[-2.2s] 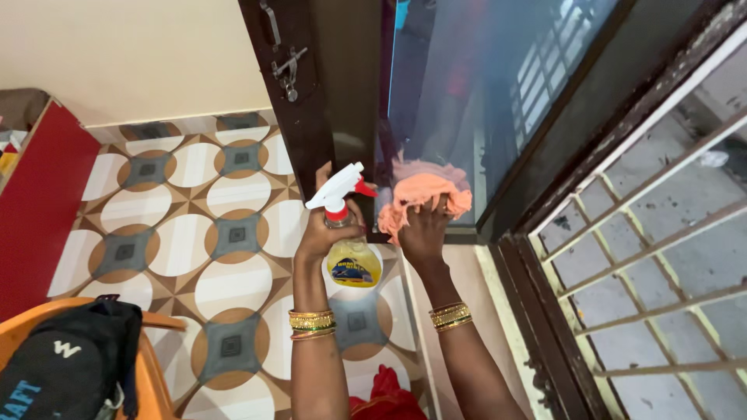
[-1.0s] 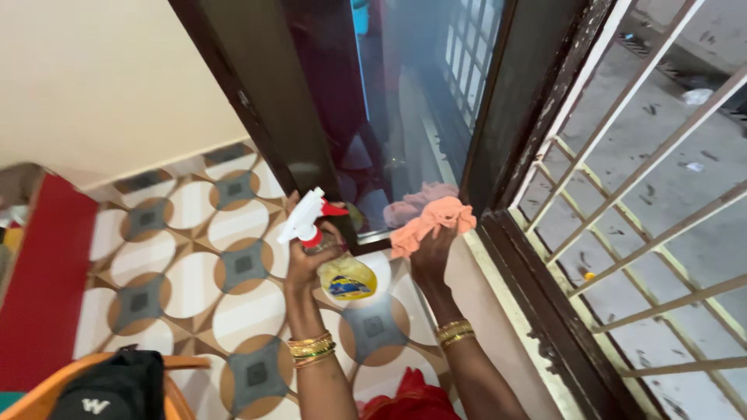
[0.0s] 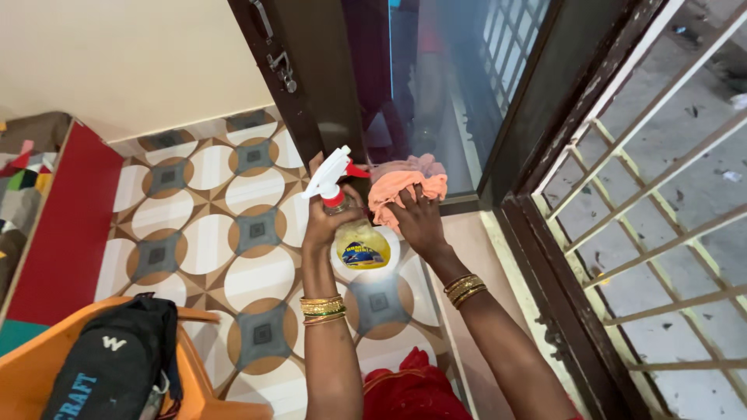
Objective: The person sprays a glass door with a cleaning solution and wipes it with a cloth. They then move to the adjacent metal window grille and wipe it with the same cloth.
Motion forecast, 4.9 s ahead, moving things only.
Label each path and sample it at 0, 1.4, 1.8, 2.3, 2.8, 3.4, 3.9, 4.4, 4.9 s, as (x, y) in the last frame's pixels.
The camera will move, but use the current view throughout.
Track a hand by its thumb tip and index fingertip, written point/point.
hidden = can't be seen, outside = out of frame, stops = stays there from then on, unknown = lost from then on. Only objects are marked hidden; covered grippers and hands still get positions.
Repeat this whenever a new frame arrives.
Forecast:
spray bottle of yellow cleaner: (350, 218) (358, 220) (359, 217) (351, 213) (350, 206) (340, 181) (340, 180) (327, 149) (330, 155)
peach cloth: (405, 191) (457, 103) (458, 165) (442, 180) (466, 108) (441, 185) (437, 96) (426, 184) (474, 47)
brown-framed glass panel: (432, 93) (419, 75) (426, 80) (424, 62) (427, 62) (427, 75) (468, 74) (446, 36) (429, 58)
left hand: (360, 214)/(354, 184) (373, 214)/(329, 153) (371, 213)/(328, 154) (368, 207)/(325, 149) (364, 201)/(329, 148) (356, 180)/(347, 143) (355, 180)/(350, 126) (343, 149)/(336, 91) (347, 155)/(329, 94)
right hand: (398, 216)/(390, 202) (435, 143)/(449, 109) (426, 184)/(438, 166) (418, 201)/(443, 177) (425, 120)/(465, 94) (414, 189)/(431, 174) (401, 116)/(417, 90) (412, 194)/(420, 178) (434, 65)/(466, 29)

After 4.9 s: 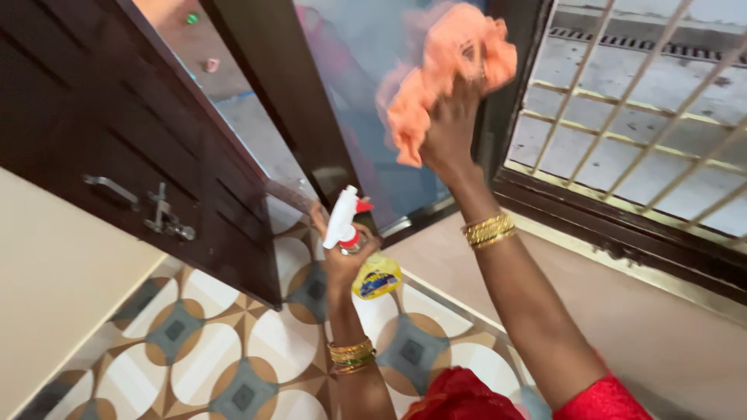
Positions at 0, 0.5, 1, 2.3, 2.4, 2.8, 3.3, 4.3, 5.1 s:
peach cloth: (449, 72) (454, 181) (442, 125) (402, 129) (408, 154) (414, 214) (389, 106) (446, 203) (450, 158)
brown-framed glass panel: (403, 105) (410, 92) (395, 106) (410, 127) (409, 129) (407, 129) (406, 127) (392, 118) (406, 111)
left hand: (379, 239)/(319, 197) (380, 238)/(327, 193) (377, 239)/(324, 198) (373, 252)/(353, 210) (368, 258)/(338, 210) (372, 250)/(328, 203) (375, 253)/(329, 199) (368, 247)/(320, 203) (374, 247)/(320, 198)
right hand: (412, 108)/(436, 62) (418, 201)/(430, 185) (404, 163)/(417, 133) (386, 166)/(373, 137) (381, 198)/(381, 163) (404, 238)/(403, 221) (377, 149)/(367, 129) (440, 230)/(435, 208) (416, 169)/(434, 138)

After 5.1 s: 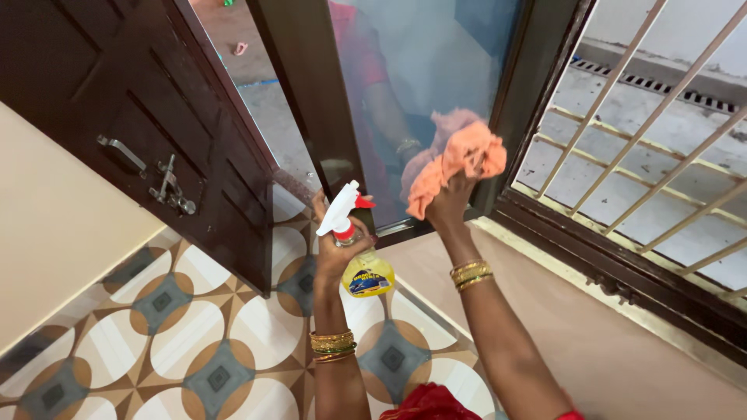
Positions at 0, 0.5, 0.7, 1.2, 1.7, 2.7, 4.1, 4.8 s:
spray bottle of yellow cleaner: (355, 249) (353, 251) (354, 252) (362, 259) stops
peach cloth: (459, 162) (437, 220) (396, 221) (450, 103) (431, 217) (434, 210) (433, 199) (430, 193)
brown-framed glass panel: (420, 111) (396, 106) (399, 109) (407, 97) (394, 116) stops
left hand: (375, 240)/(327, 187) (368, 242)/(322, 194) (370, 242)/(326, 194) (373, 252)/(327, 201) (379, 251)/(320, 205) stops
right hand: (424, 169)/(445, 140) (422, 240)/(440, 218) (395, 255)/(392, 231) (406, 149)/(420, 111) (414, 236)/(424, 207) (415, 225)/(424, 199) (420, 226)/(420, 217) (415, 219)/(414, 194)

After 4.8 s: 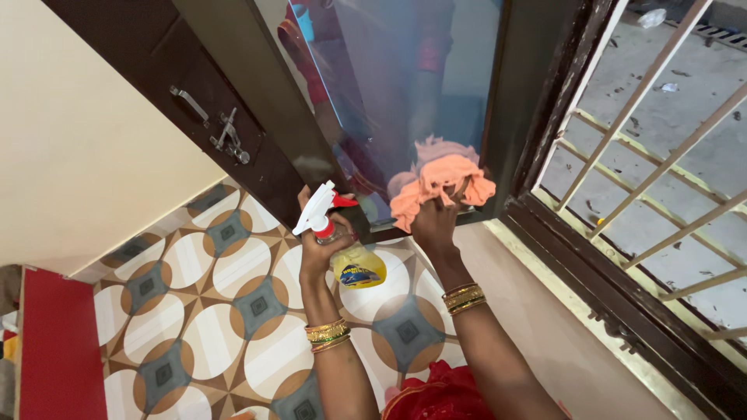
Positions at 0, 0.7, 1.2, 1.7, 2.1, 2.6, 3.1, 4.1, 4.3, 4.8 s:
peach cloth: (442, 186) (437, 107) (445, 206) (395, 108) (412, 189) (453, 204) (449, 204) (439, 200) (426, 204) (440, 204)
brown-framed glass panel: (397, 107) (398, 100) (398, 107) (404, 105) (415, 117) (420, 107) (430, 100) (420, 97) (422, 91) (418, 119)
left hand: (353, 238)/(311, 183) (355, 239)/(310, 186) (353, 238)/(307, 183) (347, 243)/(320, 190) (352, 238)/(329, 188) (367, 231)/(333, 175) (369, 233)/(338, 173) (368, 233)/(336, 176) (368, 232)/(335, 172) (365, 230)/(331, 169)
right hand: (421, 210)/(424, 184) (405, 146)/(418, 104) (421, 220)/(433, 197) (372, 145)/(368, 122) (388, 209)/(386, 193) (424, 216)/(443, 199) (443, 213)/(468, 197) (435, 195)/(465, 189) (411, 206)/(433, 194) (427, 219)/(455, 199)

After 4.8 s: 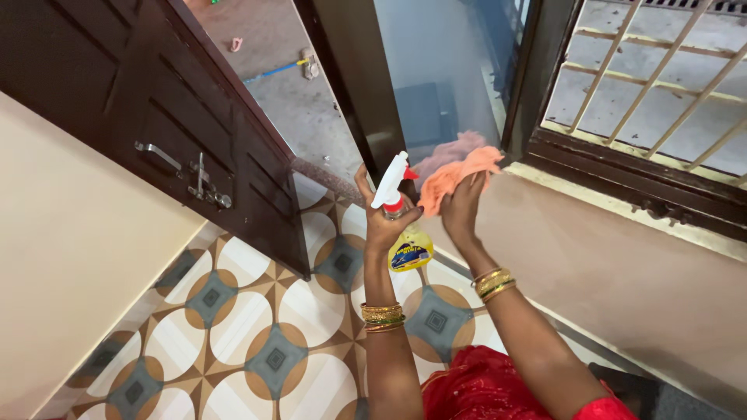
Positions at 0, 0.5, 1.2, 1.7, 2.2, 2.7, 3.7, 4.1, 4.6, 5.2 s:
spray bottle of yellow cleaner: (402, 220) (410, 221) (394, 204) (391, 204) (384, 209) (383, 214) (387, 216) (389, 218) (385, 214) (384, 222)
peach cloth: (459, 176) (448, 174) (472, 142) (487, 112) (436, 134) (473, 141) (427, 185) (403, 91) (419, 198) (403, 124)
brown-framed glass panel: (446, 84) (445, 74) (421, 27) (420, 66) (434, 53) (434, 94) (422, 81) (416, 69) (421, 78) (416, 83)
left hand: (419, 209)/(366, 162) (427, 208)/(410, 173) (406, 188)/(359, 153) (405, 193)/(348, 158) (399, 194)/(342, 155) (397, 200)/(360, 164) (398, 211)/(376, 172) (395, 219)/(379, 178) (393, 214)/(371, 184) (389, 222)/(366, 185)
right hand: (450, 194)/(472, 166) (450, 195)/(456, 158) (452, 162)/(459, 139) (457, 128)/(465, 107) (419, 163)/(417, 133) (450, 161)/(453, 136) (435, 210)/(416, 199) (404, 129)/(383, 107) (434, 219)/(409, 207) (406, 156)/(384, 144)

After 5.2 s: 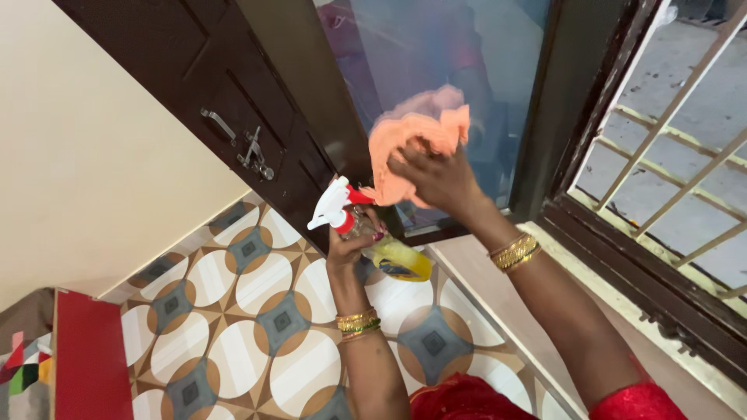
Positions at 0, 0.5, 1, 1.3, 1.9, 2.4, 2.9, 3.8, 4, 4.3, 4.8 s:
peach cloth: (416, 148) (447, 211) (416, 124) (429, 203) (433, 99) (484, 201) (494, 81) (478, 174) (482, 89) (484, 162) (474, 197)
brown-framed glass panel: (438, 111) (435, 100) (444, 87) (433, 97) (438, 95) (426, 93) stops
left hand: (375, 238)/(363, 198) (377, 236)/(349, 176) (384, 236)/(379, 194) (377, 233)/(377, 188) (381, 233)/(370, 183) (384, 234)/(373, 188) (383, 238)/(370, 192) (383, 235)/(360, 184) (389, 236)/(373, 189) (386, 235)/(356, 177) (384, 237)/(357, 176)
right hand: (413, 179)/(390, 164) (456, 229)/(432, 219) (405, 147)/(385, 129) (424, 218)/(403, 205) (419, 129)/(406, 99) (448, 197)/(472, 175) (435, 116)/(461, 78) (427, 183)/(442, 152) (430, 117)/(446, 76) (439, 164)/(452, 132) (434, 206)/(441, 174)

